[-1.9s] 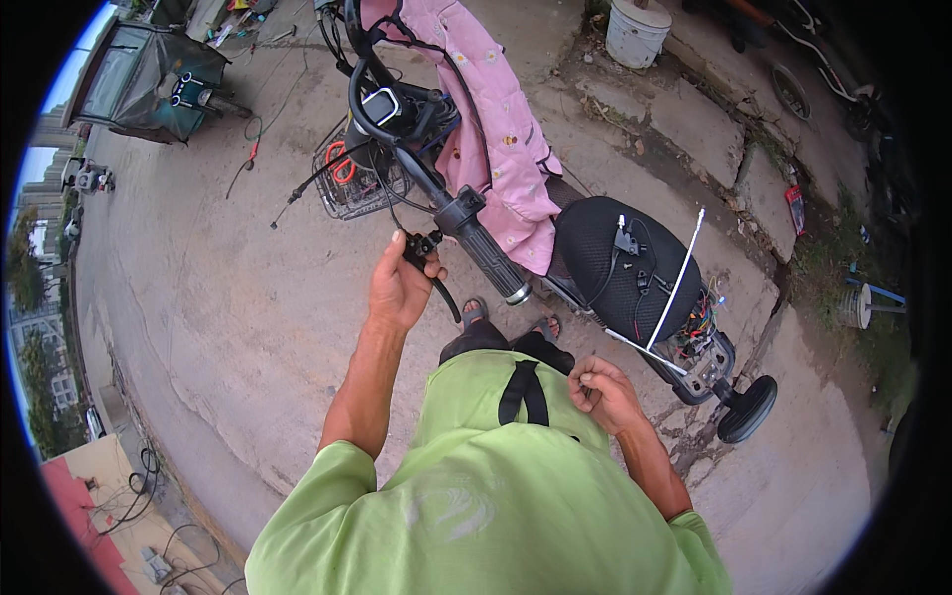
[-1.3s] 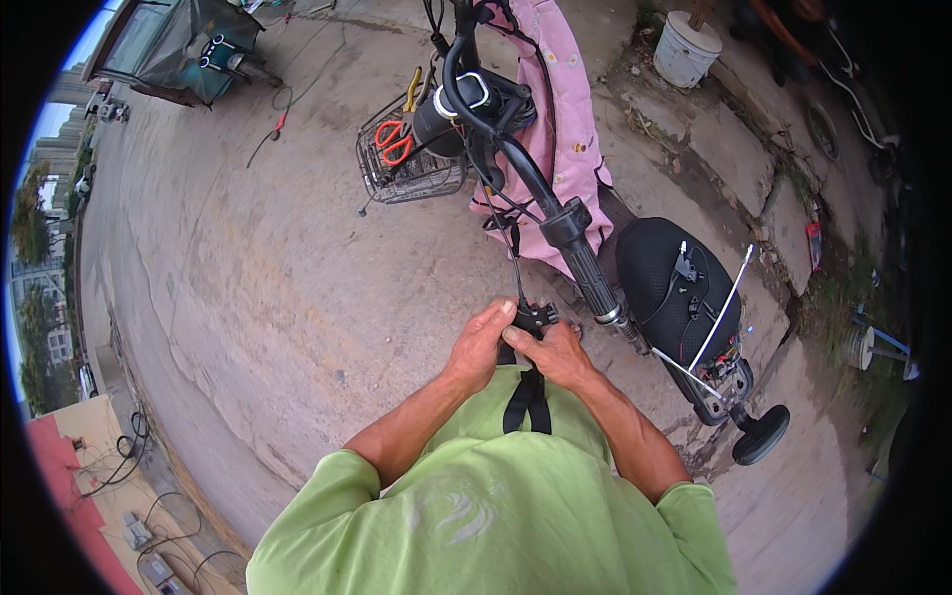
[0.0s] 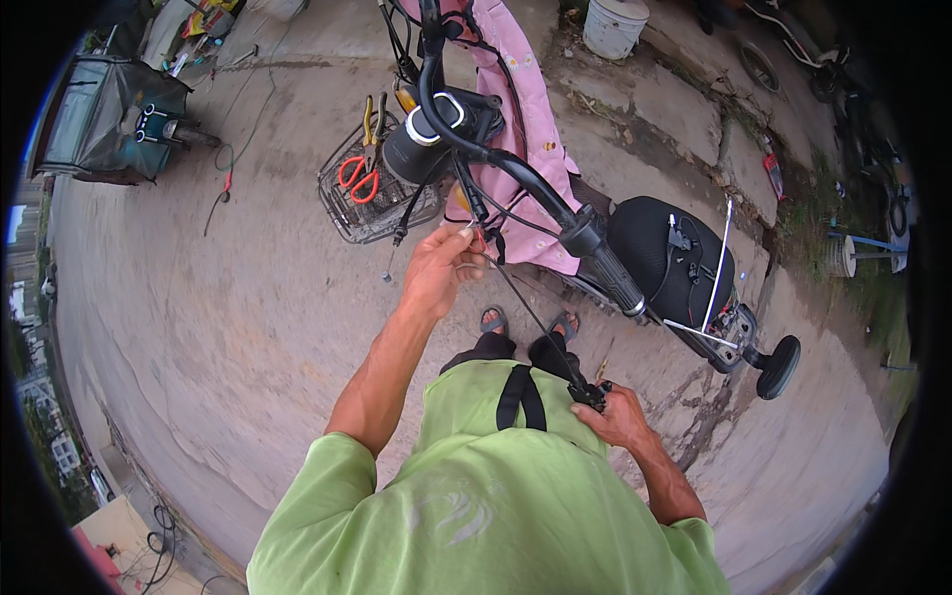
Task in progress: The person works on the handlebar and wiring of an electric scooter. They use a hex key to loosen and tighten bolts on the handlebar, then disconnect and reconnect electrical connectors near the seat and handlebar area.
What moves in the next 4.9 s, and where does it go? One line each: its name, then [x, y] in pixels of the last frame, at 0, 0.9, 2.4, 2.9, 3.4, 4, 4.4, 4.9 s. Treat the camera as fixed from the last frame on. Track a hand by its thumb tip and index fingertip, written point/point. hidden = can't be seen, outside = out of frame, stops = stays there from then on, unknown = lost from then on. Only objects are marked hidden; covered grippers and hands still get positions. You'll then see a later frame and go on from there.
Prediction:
black brake lever with wire: [589, 396] [587, 405] hidden hidden hidden hidden [465, 293] [465, 293]
left hand: [465, 231]/[476, 234] [475, 249]/[480, 242] [467, 245]/[479, 250] [466, 252]/[481, 249] [472, 266]/[478, 263] [466, 255]/[471, 257] [450, 229]/[452, 237] [491, 253]/[499, 256]
right hand: [574, 413]/[588, 402] [575, 413]/[579, 393] [531, 326]/[544, 292] [480, 264]/[488, 251] [483, 274]/[490, 271] [478, 270]/[489, 272] [474, 295]/[484, 293] [511, 265]/[510, 274]

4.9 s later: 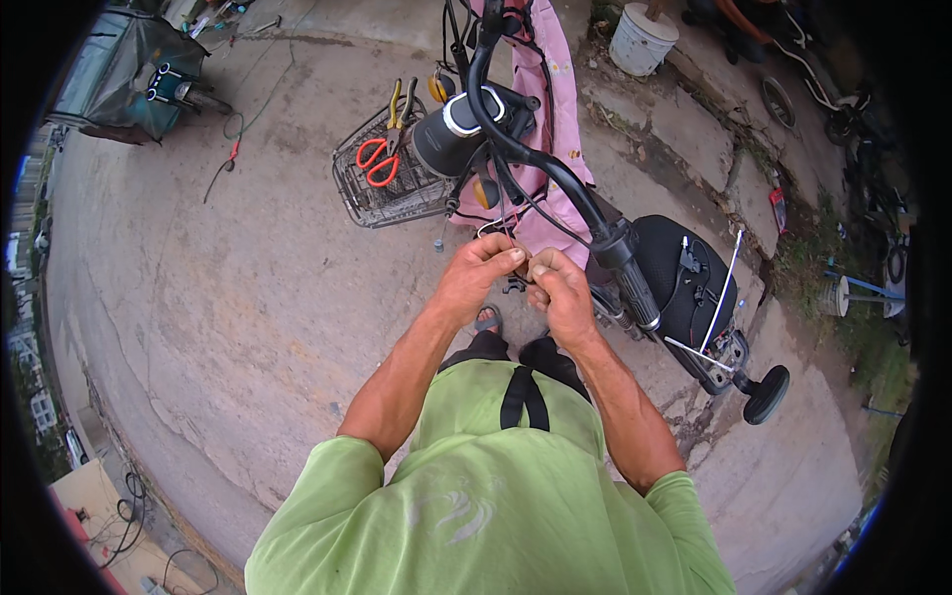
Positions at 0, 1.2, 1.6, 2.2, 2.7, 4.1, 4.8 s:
black brake lever with wire: [515, 283] [537, 357] [542, 334] [607, 404] [722, 422] [711, 370] [710, 381]
left hand: [516, 254]/[522, 257] [488, 238]/[497, 244] [521, 367]/[530, 365] [603, 405]/[609, 392] [722, 421]/[723, 410] [646, 377]/[636, 368] [604, 383]/[594, 375]
right hand: [535, 269]/[532, 277] [531, 316]/[542, 333] [557, 365]/[563, 375] [717, 405]/[702, 397] [687, 447]/[685, 433] [699, 378]/[704, 386] [701, 392]/[703, 402]

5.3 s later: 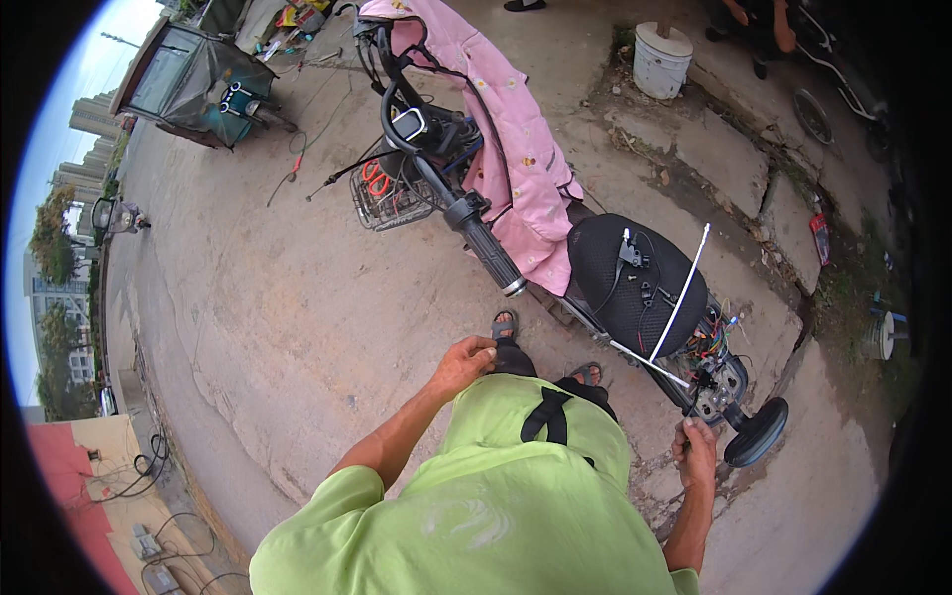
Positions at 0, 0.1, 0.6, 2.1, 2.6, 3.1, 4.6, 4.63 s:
dark grey brake lever with wire: [631, 254] [631, 254] [631, 254] [552, 352] [551, 370] [557, 374] [662, 285] [662, 287]
small silver cable adjuster screw: [626, 235] [626, 235] [626, 235] [538, 335] [544, 353] [552, 354] [569, 335] [570, 335]
left hand: [490, 352]/[493, 347] [475, 342]/[480, 337] [436, 291]/[443, 289] [532, 335]/[546, 331] [536, 353]/[529, 360] [541, 354]/[536, 359] [556, 337]/[561, 336] [557, 337]/[562, 336]
right hand: [686, 421]/[682, 431] [673, 412]/[668, 421] [614, 341]/[616, 349] [574, 360]/[588, 358] [566, 373]/[577, 376] [568, 378]/[580, 386] [665, 303]/[678, 310] [665, 306]/[678, 313]

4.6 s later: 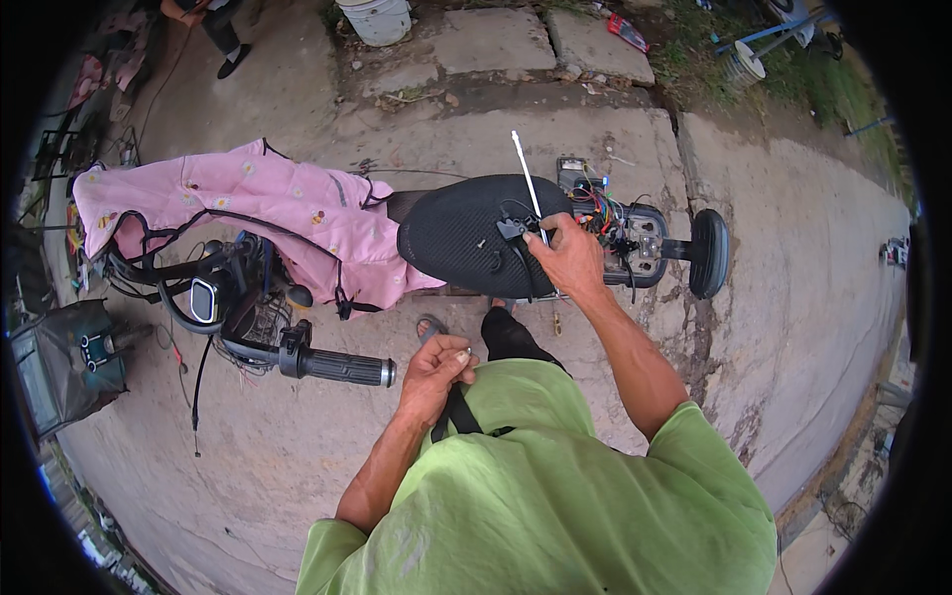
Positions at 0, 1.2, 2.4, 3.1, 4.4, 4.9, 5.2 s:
black brake lever with wire: [625, 248] [630, 254] [534, 319] [576, 260] [568, 203] [553, 169] [538, 156]
silver T-handle socket wrench: [534, 198] [532, 322] [523, 305] [558, 233] [536, 255] [540, 231] [540, 233]
small silver cable adjuster screw: [467, 353] [539, 299] [539, 286] [523, 276] [522, 263] [516, 248] [508, 241]
left hand: [462, 353]/[466, 346] [537, 302]/[541, 296] [537, 288]/[541, 282] [520, 275]/[525, 270] [519, 266]/[520, 260] [514, 251]/[513, 245] [507, 243]/[505, 239]
right hand: [532, 239]/[549, 231] [625, 269]/[638, 270] [511, 325]/[510, 333] [548, 244]/[552, 258] [536, 228]/[559, 233] [537, 196]/[554, 202] [528, 189]/[543, 198]

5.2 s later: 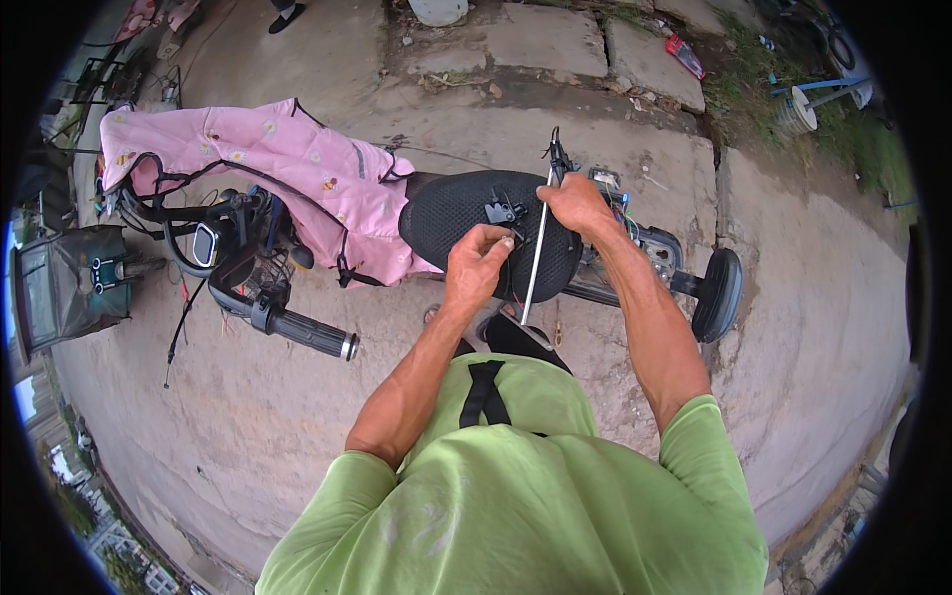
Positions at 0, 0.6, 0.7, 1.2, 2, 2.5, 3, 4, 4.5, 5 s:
black brake lever with wire: [559, 159] [548, 146] [553, 146] [555, 149] [644, 146] [690, 265] [653, 350] [624, 355] [612, 336] [604, 329]
silver T-handle socket wrench: [540, 238] [527, 221] [525, 222] [520, 223] [533, 209] stops
small silver cable adjuster screw: [509, 239] [499, 236] [495, 235] [473, 240] [453, 231] [474, 244] [640, 351] [620, 356] [599, 325] [590, 317]
left hand: [507, 242]/[507, 237] [497, 236]/[499, 231] [493, 235]/[495, 229] [463, 235]/[469, 230] [442, 231]/[446, 220] [469, 244]/[474, 229] [622, 362]/[640, 340] [609, 364]/[619, 345] [595, 329]/[590, 310] [590, 323]/[589, 304]
right hand: [540, 191]/[556, 203] [532, 177]/[554, 181] [533, 177]/[555, 182] [531, 173]/[557, 180] [628, 150]/[628, 166] [681, 304]/[662, 273] [616, 384]/[638, 330] [590, 385]/[617, 349] [583, 369]/[612, 336] [575, 366]/[598, 330]

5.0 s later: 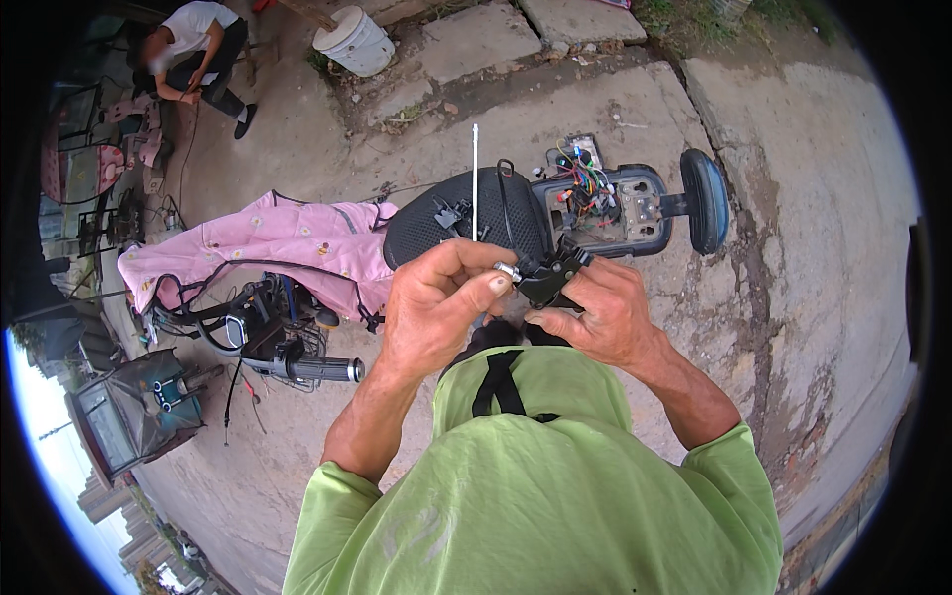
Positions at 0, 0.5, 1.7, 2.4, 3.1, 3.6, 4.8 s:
left hand: [504, 276]/[505, 259] [506, 268]/[503, 253] [499, 286]/[503, 274] [494, 278]/[493, 268] [496, 282]/[495, 284] [497, 287]/[495, 277] [501, 291]/[501, 274]
right hand: [534, 323]/[539, 281] [534, 316]/[540, 278] [537, 314]/[540, 318] [533, 314]/[533, 307] stops

